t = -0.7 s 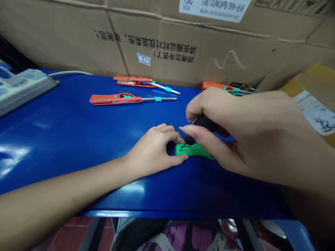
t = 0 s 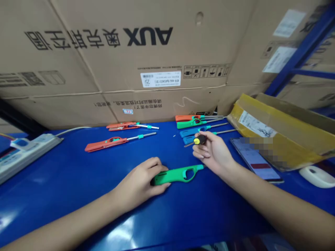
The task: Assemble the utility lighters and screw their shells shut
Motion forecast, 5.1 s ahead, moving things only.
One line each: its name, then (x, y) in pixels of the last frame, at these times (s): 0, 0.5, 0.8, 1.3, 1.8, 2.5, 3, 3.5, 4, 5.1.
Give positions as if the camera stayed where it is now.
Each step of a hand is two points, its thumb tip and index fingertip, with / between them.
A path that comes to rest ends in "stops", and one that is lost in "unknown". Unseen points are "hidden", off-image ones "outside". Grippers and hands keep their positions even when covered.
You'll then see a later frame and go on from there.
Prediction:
green utility lighter: (177, 175) (193, 132) (201, 129) (200, 130) (196, 129) stops
black and yellow screwdriver: (197, 141) (202, 152) (200, 148) (196, 150) (193, 136) (192, 142) (204, 140) stops
orange lighter shell cover half: (106, 143) (106, 143) (106, 143) (106, 143) (106, 143) (111, 150) (144, 170) (159, 170) (162, 165) (154, 163)
orange lighter shell base half: (107, 146) (107, 146) (107, 146) (107, 146) (107, 146) (113, 154) (145, 175) (162, 191) (164, 191) (162, 194)
teal lighter trigger: (115, 140) (115, 140) (115, 140) (115, 140) hidden hidden (151, 170) (175, 184) (177, 185) (172, 182)
metal lighter nozzle with wires: (141, 137) (141, 137) (141, 137) (141, 137) (142, 139) (143, 142) (182, 165) (199, 181) (198, 184) (178, 171)
left hand: (169, 182)/(170, 172) (187, 139)/(184, 135) (193, 134)/(193, 128) (194, 136)/(195, 127) (175, 131)/(172, 121) (119, 155)/(121, 147) (151, 179)/(156, 169) (168, 177)/(170, 170) (172, 173)/(173, 166) (159, 204)/(154, 196)
right hand: (199, 131)/(201, 138) (206, 133)/(205, 140) (204, 134)/(204, 138) (201, 136)/(200, 140) (204, 130)/(202, 133) (199, 140)/(200, 138) (204, 139)/(206, 140) (189, 193)/(198, 183) (187, 198)/(196, 187) (177, 186)/(179, 183)

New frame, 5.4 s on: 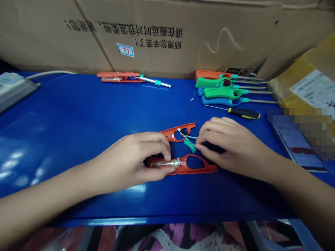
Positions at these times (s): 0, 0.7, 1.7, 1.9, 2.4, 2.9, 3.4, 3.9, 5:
orange lighter shell cover half: (170, 133) (170, 133) (170, 133) (170, 133) (170, 133) (165, 132) (166, 125) (164, 120) (187, 116)
orange lighter shell base half: (181, 165) (179, 172) (179, 172) (179, 172) (186, 171) stops
teal lighter trigger: (190, 145) (187, 140) (189, 144) (189, 144) (189, 144) (189, 144) (189, 144) (189, 144) (193, 136)
metal lighter nozzle with wires: (199, 139) (200, 135) (215, 140) (216, 141) (230, 134) (231, 132) (224, 150) (239, 150) (271, 164)
clear lighter gas tank: (166, 164) (159, 148) (170, 156) (163, 153) stops
left hand: (173, 167)/(168, 164) (168, 151)/(170, 147) (172, 159)/(170, 148) (170, 156)/(168, 147) (173, 187)/(165, 174) (153, 145)/(162, 135) (161, 131)/(161, 123) (159, 125)/(158, 118) (194, 142)/(194, 132)
right hand: (198, 146)/(200, 149) (196, 146)/(195, 143) (202, 138)/(201, 134) (204, 140)/(204, 137) (215, 133)/(217, 131) (218, 136)/(221, 134) (210, 153)/(216, 152) (220, 154)/(231, 151) (220, 159)/(217, 144)

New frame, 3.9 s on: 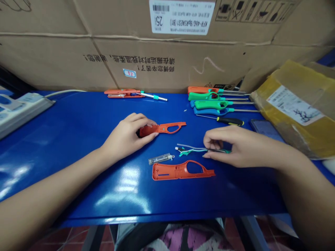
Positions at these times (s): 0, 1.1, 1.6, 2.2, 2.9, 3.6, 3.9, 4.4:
teal lighter trigger: (185, 152) (185, 141) (210, 127) (206, 129) (193, 152) (193, 161) (196, 162) (194, 164)
metal lighter nozzle with wires: (221, 151) (244, 161) (244, 161) (244, 161) (244, 161) (244, 161) (244, 161) (232, 163)
left hand: (157, 133)/(157, 127) (185, 146)/(185, 137) (193, 145)/(196, 134) (195, 148)/(196, 151) (179, 157)/(182, 155) (184, 163)/(190, 162) (183, 167)/(192, 164) (187, 182)/(194, 161)
right hand: (208, 155)/(216, 153) (207, 159)/(206, 147) (202, 123)/(200, 118) (203, 133)/(197, 127) (193, 160)/(188, 152) (195, 171)/(192, 163) (196, 173)/(192, 163) (195, 172)/(195, 165)

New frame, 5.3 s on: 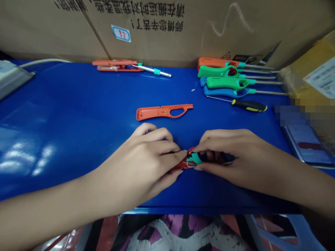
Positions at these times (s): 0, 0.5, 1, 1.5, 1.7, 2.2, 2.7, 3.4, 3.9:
metal lighter nozzle with wires: (228, 162) (232, 162) (235, 161) (230, 163) (228, 164) (223, 166) (235, 162) (233, 161) (231, 160)
left hand: (184, 169)/(188, 160) (188, 167)/(186, 160) (185, 168)/(185, 159) (186, 167)/(184, 163) (185, 168)/(184, 162) (180, 168)/(195, 152) (183, 169)/(193, 155) (186, 170)/(189, 163) (184, 168)/(189, 164)
right hand: (197, 163)/(191, 162) (200, 159)/(197, 158) (211, 161)/(212, 166) (213, 161)/(209, 166) (214, 159)/(207, 167) (212, 157)/(210, 166) (207, 161)/(209, 167) (202, 157)/(206, 160) (202, 158)/(199, 155)

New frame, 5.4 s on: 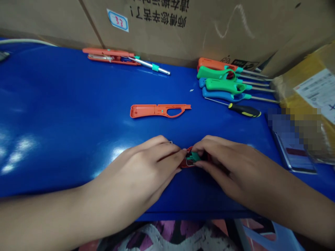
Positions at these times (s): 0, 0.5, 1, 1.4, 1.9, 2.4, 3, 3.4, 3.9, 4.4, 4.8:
teal lighter trigger: (194, 157) (194, 154) (193, 153) (192, 154) (192, 150) (192, 149) (193, 148) (194, 146) (194, 148) stops
left hand: (180, 172)/(186, 166) (182, 168)/(193, 155) (182, 166)/(191, 157) (183, 167)/(191, 157) (183, 162)/(191, 152) (181, 155)/(188, 151) (183, 152)/(190, 150) (183, 153)/(191, 149) (183, 159)/(187, 156) (181, 170)/(183, 154) (178, 167)/(179, 159)
right hand: (205, 160)/(194, 160) (199, 156)/(191, 156) (196, 156)/(191, 152) (196, 158)/(190, 159) (196, 155)/(191, 150) (195, 154)/(191, 149) (196, 154)/(194, 149) (197, 150)/(191, 148) (198, 150)/(189, 147) (196, 148)/(187, 147) (195, 148)/(188, 147)

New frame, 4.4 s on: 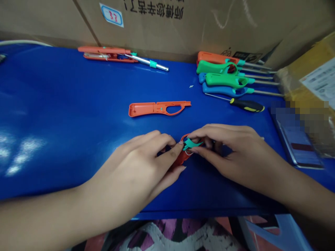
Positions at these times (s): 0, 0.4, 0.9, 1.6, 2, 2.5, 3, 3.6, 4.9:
teal lighter trigger: (191, 144) (191, 145) (190, 146) (191, 149) (191, 149) (192, 150) (193, 151) (190, 152) (191, 158)
left hand: (181, 168)/(183, 152) (178, 165)/(179, 157) (173, 164)/(179, 154) (165, 166)/(182, 149) (162, 170)/(182, 154) (177, 168)/(186, 146) (175, 169)/(189, 152) (182, 160)/(194, 149) (184, 160)/(194, 151)
right hand: (196, 146)/(186, 144) (195, 145)/(187, 145) (197, 147)/(194, 148) (202, 150)/(193, 154) (205, 149)/(195, 152) (203, 151)/(196, 157) (202, 154)/(198, 155) (196, 157)/(195, 163) (196, 154)/(195, 166)

